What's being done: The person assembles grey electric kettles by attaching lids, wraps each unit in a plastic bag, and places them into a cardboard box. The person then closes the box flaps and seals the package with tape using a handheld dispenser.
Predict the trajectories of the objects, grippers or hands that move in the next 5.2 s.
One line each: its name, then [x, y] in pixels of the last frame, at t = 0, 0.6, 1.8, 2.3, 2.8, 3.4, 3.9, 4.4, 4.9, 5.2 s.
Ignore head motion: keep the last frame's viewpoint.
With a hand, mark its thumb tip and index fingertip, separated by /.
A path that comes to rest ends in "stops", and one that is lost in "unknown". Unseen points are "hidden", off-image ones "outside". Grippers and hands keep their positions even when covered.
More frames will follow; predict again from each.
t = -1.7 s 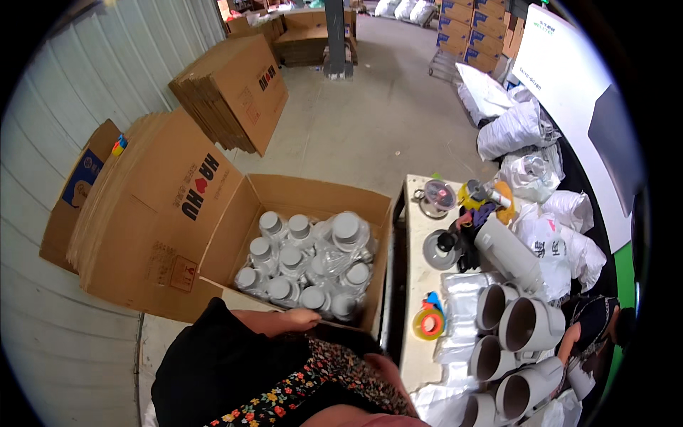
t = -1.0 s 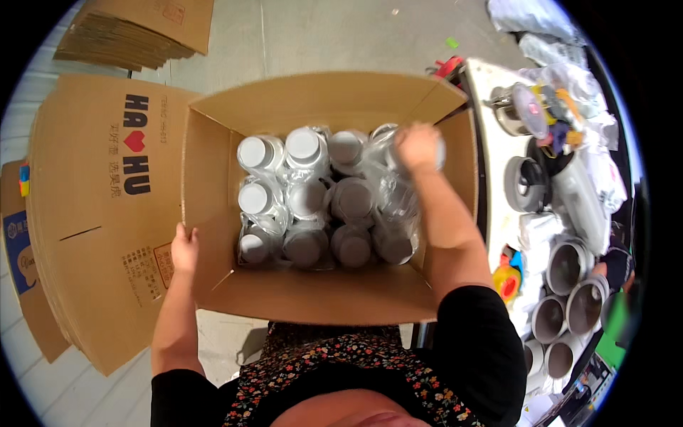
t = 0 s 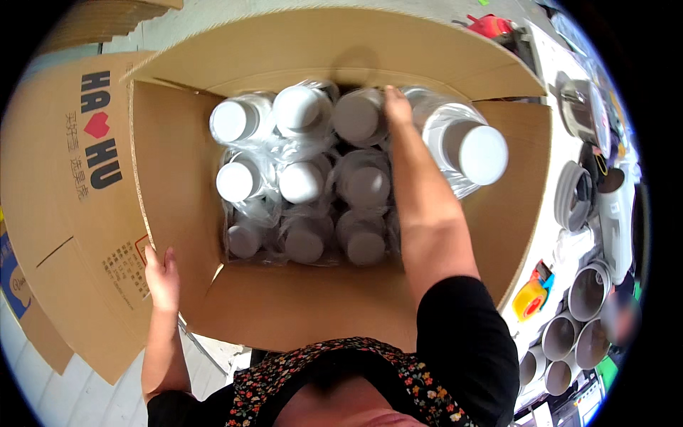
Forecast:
cardboard box: [331, 181] [317, 183] [352, 194] [332, 191] [359, 180] [336, 169] [359, 163] [366, 151] [327, 165] [330, 162]
bagged grey kettle: [457, 144] [419, 136] [429, 123] hidden hidden hidden hidden hidden hidden hidden
blue tape dispenser with yellow roll: [533, 294] [533, 294] [533, 294] [533, 294] [533, 294] [533, 294] [533, 294] [512, 277] [314, 157] [326, 159]
left hand: [169, 249]/[159, 241] [157, 248]/[149, 238] [279, 231]/[276, 202] [354, 228]/[375, 213] [316, 112]/[308, 97] [314, 199]/[321, 174] [447, 259]/[462, 250] [517, 264]/[526, 254] [302, 198]/[284, 177] [321, 191]/[318, 160]
right hand: [390, 88]/[388, 89] [437, 111]/[447, 93] [543, 237]/[535, 222] [409, 355]/[394, 330] [407, 213]/[403, 199] [425, 99]/[420, 92] [393, 200]/[407, 176] [431, 203]/[451, 179] [397, 202]/[409, 179] [404, 201]/[415, 178]

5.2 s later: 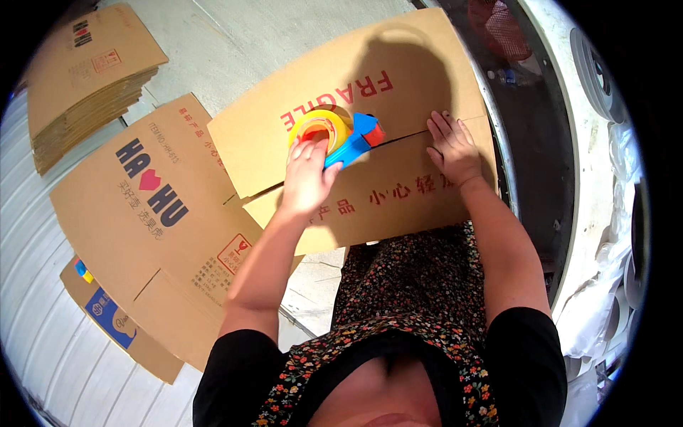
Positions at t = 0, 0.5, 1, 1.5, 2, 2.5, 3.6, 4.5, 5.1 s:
cardboard box: [357, 133] [362, 136] [362, 136] [354, 141] [357, 145] [366, 140] outside stops
blue tape dispenser with yellow roll: [333, 137] [333, 177] [430, 140] [455, 133] [250, 208] [283, 186] [254, 193] [164, 327] [108, 232]
cardboard box: [155, 224] [155, 224] [155, 224] [155, 224] [155, 224] [155, 224] [155, 224] [121, 343] [60, 304]
left hand: [340, 166]/[325, 141] [325, 190]/[323, 174] [426, 142]/[405, 139] [457, 130]/[439, 133] [240, 212]/[237, 204] [285, 185]/[286, 191] [234, 208]/[249, 191] [174, 335]/[166, 333] [100, 254]/[97, 235]
right hand: [433, 147]/[431, 120] [407, 147]/[403, 139] [510, 111]/[505, 113] [484, 99]/[464, 104] [400, 122]/[397, 95] [391, 123]/[388, 96] [145, 177]/[138, 162] [151, 323]/[150, 320] unknown

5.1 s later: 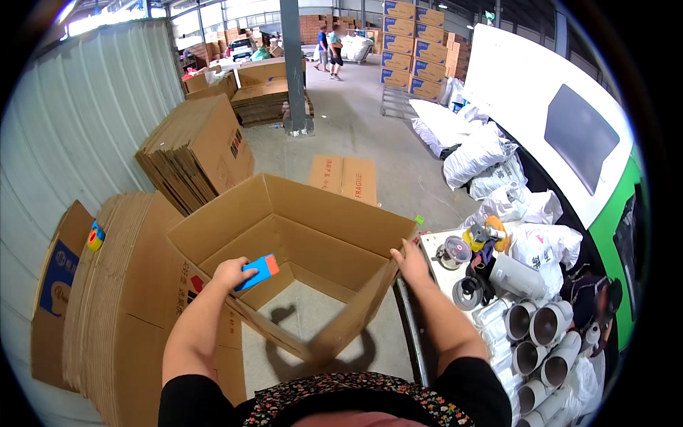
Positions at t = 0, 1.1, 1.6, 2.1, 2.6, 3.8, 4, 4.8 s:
blue tape dispenser with yellow roll: [256, 272] [295, 333] [298, 176] [317, 294] [324, 308] [218, 320] [229, 329] hidden
cardboard box: [293, 262] [310, 312] [327, 295] [326, 323] [320, 324] [328, 339] [332, 335] [315, 271]
left hand: [255, 273]/[247, 266] [292, 329]/[284, 329] [291, 187]/[286, 182] [307, 293]/[306, 297] [317, 309]/[314, 308] [218, 316]/[209, 314] [228, 330]/[222, 329] [235, 359]/[235, 353]
right hand: [391, 253]/[403, 239] [357, 339]/[354, 325] [387, 350]/[388, 341] [361, 289]/[363, 281] [343, 301]/[335, 308] [408, 289]/[408, 299] [411, 289]/[414, 298] [432, 338]/[429, 343]

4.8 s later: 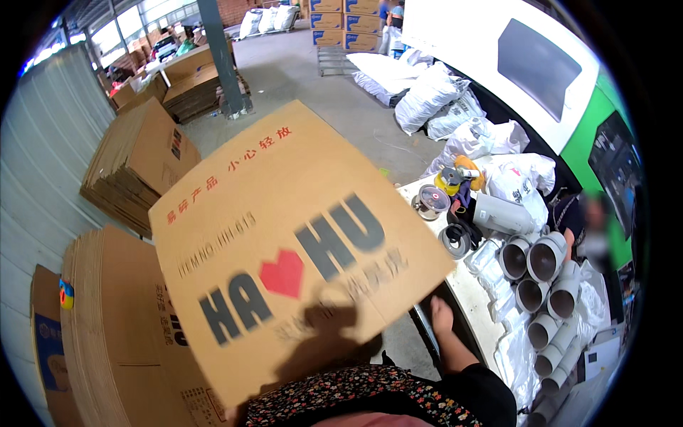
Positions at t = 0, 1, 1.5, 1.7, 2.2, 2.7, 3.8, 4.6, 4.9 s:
blue tape dispenser with yellow roll: hidden [370, 377] [483, 302] [491, 305] [488, 318] stops
cardboard box: [293, 256] [310, 285] [310, 285] [310, 285] [352, 273] [426, 323] [452, 345] stops
grey kettle body: [546, 256] [546, 256] [546, 256] [546, 256] [546, 256] [546, 256] [546, 256] [565, 297] [524, 300]
left hand: [241, 378]/[238, 371] [346, 399]/[342, 399] [471, 318]/[473, 310] [477, 305]/[477, 289] [359, 276]/[354, 266] [436, 348]/[441, 341] [454, 360]/[452, 358] [560, 283]/[558, 284] [506, 303]/[505, 302]
right hand: [434, 300]/[432, 305] [459, 402]/[457, 400] [484, 383]/[485, 377] [481, 382]/[483, 377] [473, 396]/[476, 391] [466, 416]/[475, 414] [486, 420]/[485, 421] [470, 402]/[468, 405] [469, 400]/[469, 398]

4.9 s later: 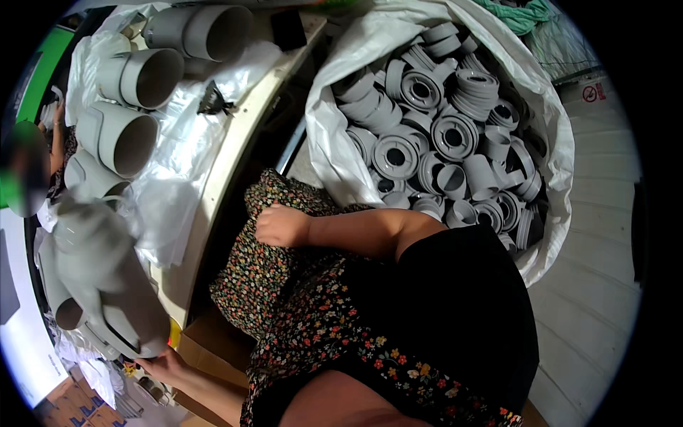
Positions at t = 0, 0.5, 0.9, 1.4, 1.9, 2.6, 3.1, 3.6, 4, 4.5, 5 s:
grey kettle body: [107, 278] [215, 283] [222, 278] [210, 286] [209, 281] [205, 287] [195, 293] [253, 241] [255, 233] [281, 239] [271, 246]
grey cup-shaped lid: hidden [476, 169] [419, 156] [306, 284] [362, 221] [272, 249] [329, 246] hidden hidden hidden hidden
round grey base cap: hidden hidden hidden hidden hidden hidden [396, 173] [396, 153] [395, 148] [297, 143] [287, 153]
left hand: [133, 356]/[133, 340] [153, 292]/[144, 289] [205, 301]/[189, 286] [301, 310]/[281, 258] [322, 306]/[298, 257] [223, 295]/[185, 298] [186, 344]/[181, 335] [230, 295]/[215, 278] [234, 296]/[221, 278] [278, 295]/[252, 267] [267, 296]/[255, 279]
right hand: [266, 241]/[265, 237] [477, 184]/[480, 169] [450, 158]/[443, 149] [355, 277]/[344, 265] [398, 228]/[391, 225] [295, 261]/[266, 199] [350, 263]/[316, 205] [375, 175]/[369, 166] [406, 167]/[393, 157] [329, 189]/[298, 143] [305, 208]/[269, 173]

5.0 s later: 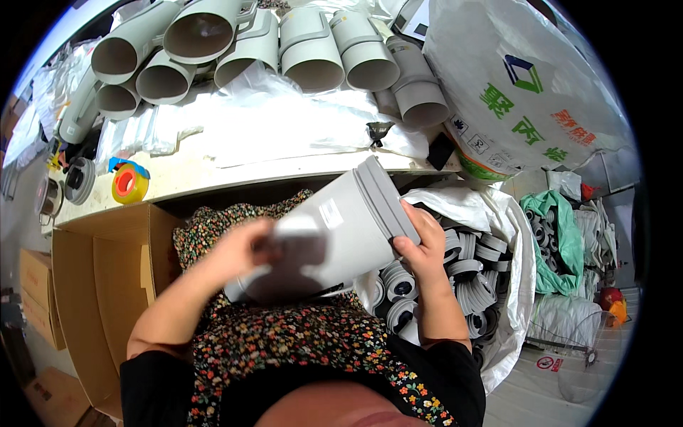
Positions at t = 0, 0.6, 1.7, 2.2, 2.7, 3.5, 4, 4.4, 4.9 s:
grey kettle body: [315, 237] [307, 210] [300, 230] [293, 223] [304, 236] [299, 201] [224, 205] [178, 335] [214, 348]
round grey base cap: [388, 205] [355, 157] [371, 185] [357, 192] [379, 207] [346, 151] [248, 121] [168, 292] hidden
clear plastic bag: hidden hidden [255, 129] [255, 118] [241, 139] [297, 164] [191, 215] [178, 336] [209, 345]
left hand: [276, 261]/[282, 241] [287, 299]/[305, 269] [200, 180]/[200, 171] [255, 189]/[281, 176] [254, 172]/[233, 160] [231, 235]/[233, 229] [198, 225]/[181, 205] [156, 339]/[153, 335] [221, 318]/[220, 320]
right hand: [391, 241]/[399, 204] [364, 180]/[366, 156] [417, 193]/[390, 200] [294, 121]/[299, 113] [305, 144]/[301, 165] [369, 235]/[368, 222] [251, 299]/[229, 288] [262, 293]/[244, 286] [314, 206]/[312, 203]

